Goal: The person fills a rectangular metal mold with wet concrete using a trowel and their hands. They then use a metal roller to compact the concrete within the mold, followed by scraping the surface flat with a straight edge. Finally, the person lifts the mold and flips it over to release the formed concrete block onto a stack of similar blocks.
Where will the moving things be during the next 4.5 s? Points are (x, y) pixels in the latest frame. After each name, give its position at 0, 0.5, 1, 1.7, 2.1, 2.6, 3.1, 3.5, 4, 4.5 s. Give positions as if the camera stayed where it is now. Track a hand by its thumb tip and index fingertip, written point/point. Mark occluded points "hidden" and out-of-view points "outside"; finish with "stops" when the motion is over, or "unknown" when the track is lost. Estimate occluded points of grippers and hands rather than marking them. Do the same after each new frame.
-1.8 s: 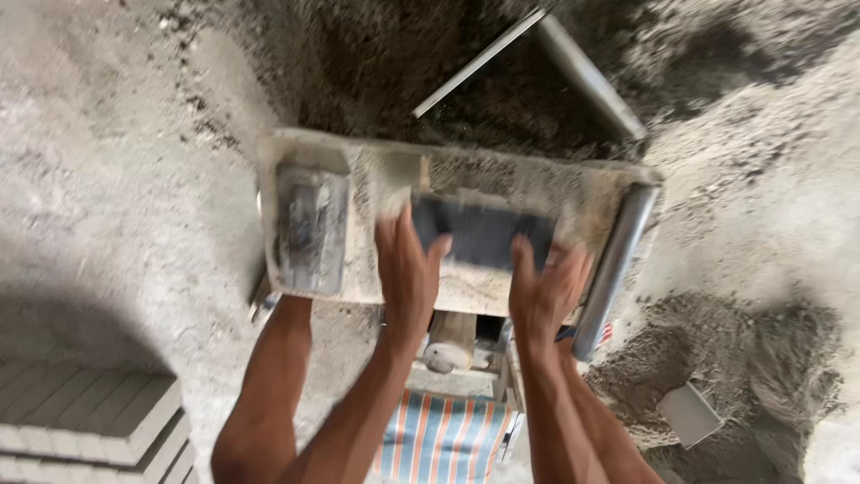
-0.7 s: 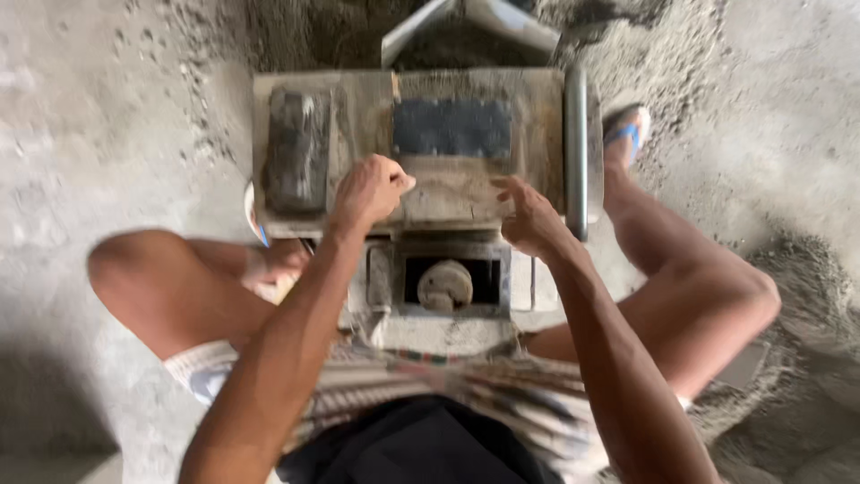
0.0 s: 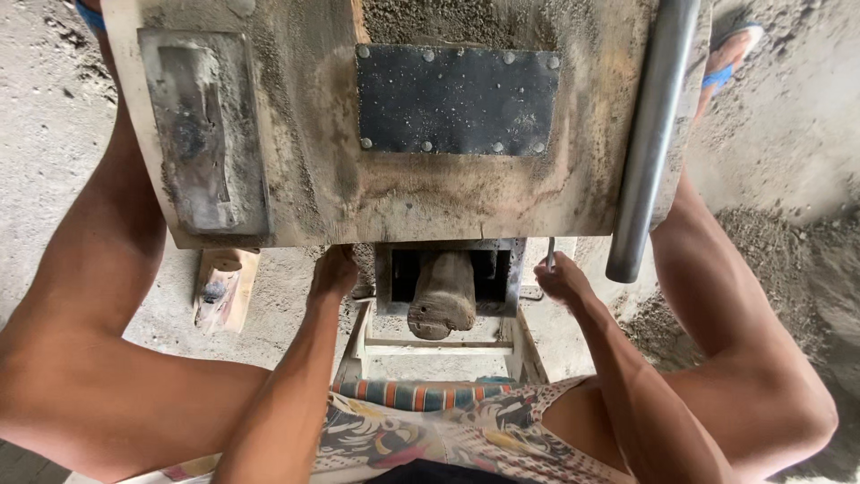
rectangular metal mold with handles: (449, 276) (456, 317) (452, 107) (444, 103) stops
left hand: (355, 257)/(358, 263) (234, 226)/(270, 264) (229, 65)/(254, 87) outside outside outside outside outside outside outside
right hand: (539, 277)/(541, 273) (657, 273)/(659, 321) (662, 75)/(627, 107) outside unknown

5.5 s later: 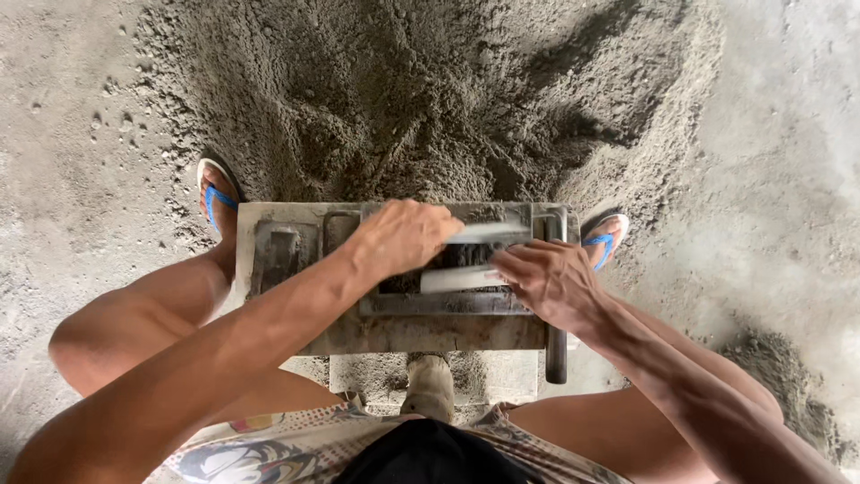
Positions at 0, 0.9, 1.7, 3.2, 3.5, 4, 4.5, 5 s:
flat gray scraper board: (470, 233) (374, 94) (398, 226) (379, 200) (462, 250) (431, 92) (420, 143) (420, 143)
flat gray scraper board: (468, 278) (427, 172) (507, 208) (553, 226) (460, 285) (514, 121) (459, 104) (494, 148)
left hand: (438, 237)/(446, 239) (369, 121)/(361, 103) (396, 285)/(384, 255) (393, 265)/(372, 234) (430, 271)/(462, 250) (410, 136)/(409, 108) (333, 117)/(330, 126) (218, 356)/(192, 335)
right hand: (510, 277)/(507, 281) (444, 162)/(438, 158) (541, 257)/(524, 229) (563, 294)/(557, 273) (506, 291)/(490, 288) (527, 141)/(532, 144) (441, 116)/(440, 125) (126, 337)/(148, 332)

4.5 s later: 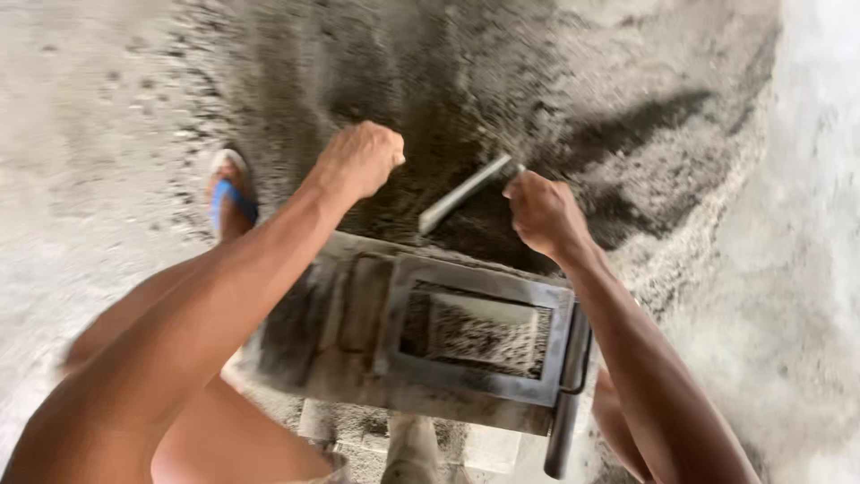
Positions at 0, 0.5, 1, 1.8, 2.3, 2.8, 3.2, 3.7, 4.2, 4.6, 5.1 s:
flat gray scraper board: (519, 175) (540, 222) stops
steel pipe roller: (570, 387) hidden hidden (567, 384) (589, 396) (604, 417) (602, 425) (636, 437) (594, 442) (540, 405) (519, 426)
wooden press block with handle: hidden (171, 416) (131, 399) (542, 378) (536, 368) (524, 404) (495, 366) (493, 367) (496, 376) (497, 375) (510, 386)
left hand: (399, 162)/(393, 169) (193, 366)/(170, 335) (168, 392)/(134, 360) (557, 402)/(539, 342) (546, 399)/(538, 345) (537, 412)/(530, 340) (430, 376)/(448, 292) (429, 374)/(447, 296) (432, 378)/(447, 301) (434, 379)/(447, 297) (433, 385)/(450, 301)
right hand: (518, 198)/(511, 203) (110, 342)/(134, 337) (25, 354)/(29, 369) (565, 380)/(583, 378) (606, 397)/(597, 403) (620, 440)/(599, 438) (622, 451)/(590, 442) outside/(607, 467) outside/(567, 466) (541, 420)/(520, 422) (539, 404)/(512, 426)

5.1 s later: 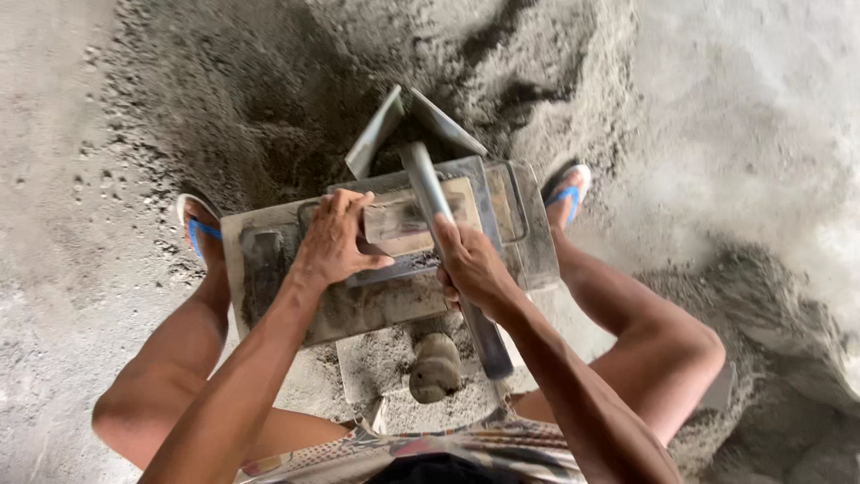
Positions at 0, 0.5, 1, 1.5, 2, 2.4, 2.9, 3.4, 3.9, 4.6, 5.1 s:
steel pipe roller: (456, 258) (442, 238) (519, 232) (502, 224) stops
wooden press block with handle: (417, 219) (418, 213) (420, 209) (398, 219) outside outside outside outside (205, 477) (279, 198) (317, 140)
green scrub brush: hidden hidden hidden hidden outside outside outside outside outside (198, 228) (360, 64)
left hand: (391, 272)/(373, 202) (394, 265)/(370, 198) (444, 247)/(433, 198) (432, 240)/(418, 198) (105, 378)/(64, 365) (247, 453)/(219, 453) outside outside (238, 445)/(220, 449) (196, 136)/(232, 115) (275, 122)/(275, 87)
right hand: (442, 220)/(441, 254) (433, 228)/(429, 257) (521, 210)/(521, 225) (472, 207)/(457, 206) (48, 380)/(78, 357) (191, 455)/(204, 432) outside outside (22, 476)/outside (243, 246)/(205, 226) (376, 76)/(382, 50)

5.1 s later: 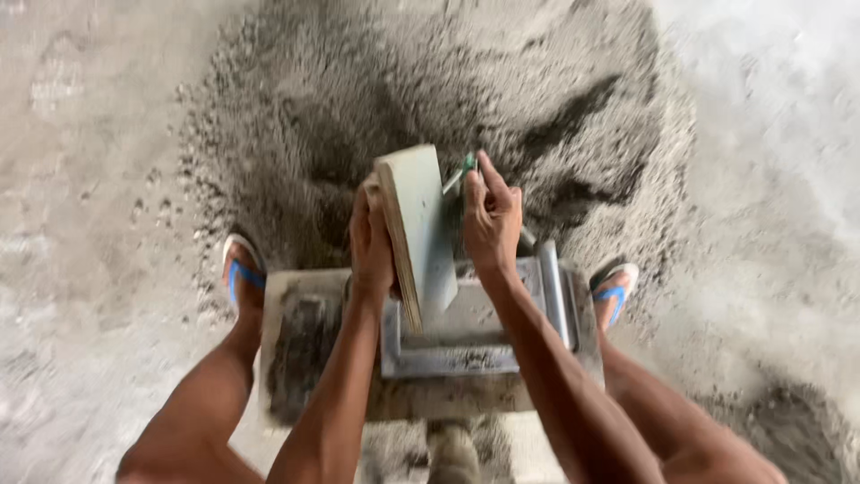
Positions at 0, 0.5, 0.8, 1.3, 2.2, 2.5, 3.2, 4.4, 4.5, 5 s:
wooden press block with handle: (414, 235) (447, 212) (441, 228) (462, 244) (475, 302) (408, 269) outside hidden hidden hidden
green scrub brush: (469, 175) (466, 167) (466, 206) (494, 224) (470, 246) (478, 338) outside hidden hidden hidden
left hand: (375, 210)/(378, 177) (416, 191)/(425, 156) (406, 202)/(402, 171) (419, 215)/(442, 187) (444, 249)/(462, 266) (363, 231)/(392, 206) outside (417, 326)/(412, 295) (445, 338)/(434, 303) (509, 286)/(510, 267)
right hand: (478, 184)/(484, 160) (462, 188)/(486, 151) (466, 231)/(478, 185) (495, 242)/(509, 206) (508, 233)/(505, 256) (485, 351)/(472, 328) outside (506, 301)/(515, 278) (472, 286)/(479, 255) (529, 260)/(541, 253)

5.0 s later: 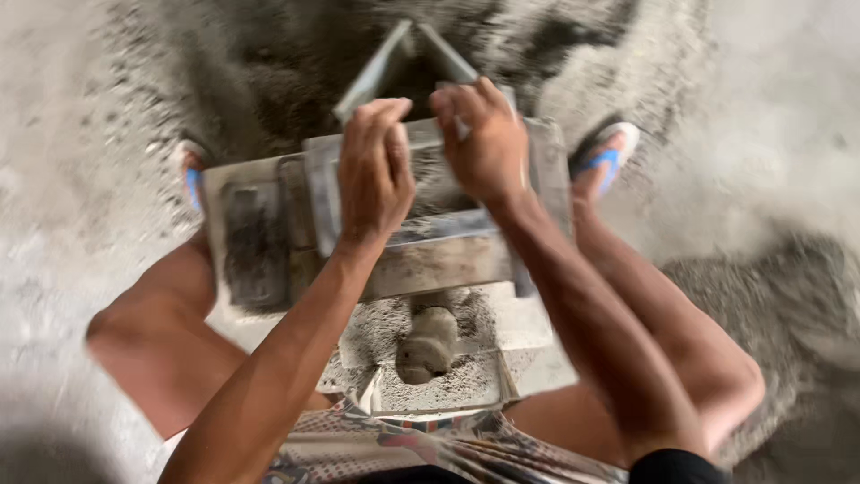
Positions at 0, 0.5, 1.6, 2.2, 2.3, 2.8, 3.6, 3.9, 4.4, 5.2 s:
flat sheet-metal trowel: hidden hidden (627, 457) outside outside (469, 212) (385, 225) (395, 231) (486, 210) (458, 211)
left hand: (410, 140)/(418, 119) (827, 373)/(834, 366) outside/(805, 482) outside (843, 313)/outside (350, 174)/(353, 142) (317, 199)/(323, 163) (276, 235)/(267, 195) (323, 240)/(327, 202) (332, 204)/(345, 164)
right hand: (454, 113)/(468, 103) (731, 377)/(743, 386) (632, 452)/(619, 453) outside outside (463, 240)/(490, 233) (403, 233)/(438, 185) (404, 232)/(448, 181) (495, 227)/(512, 217) (462, 218)/(491, 215)

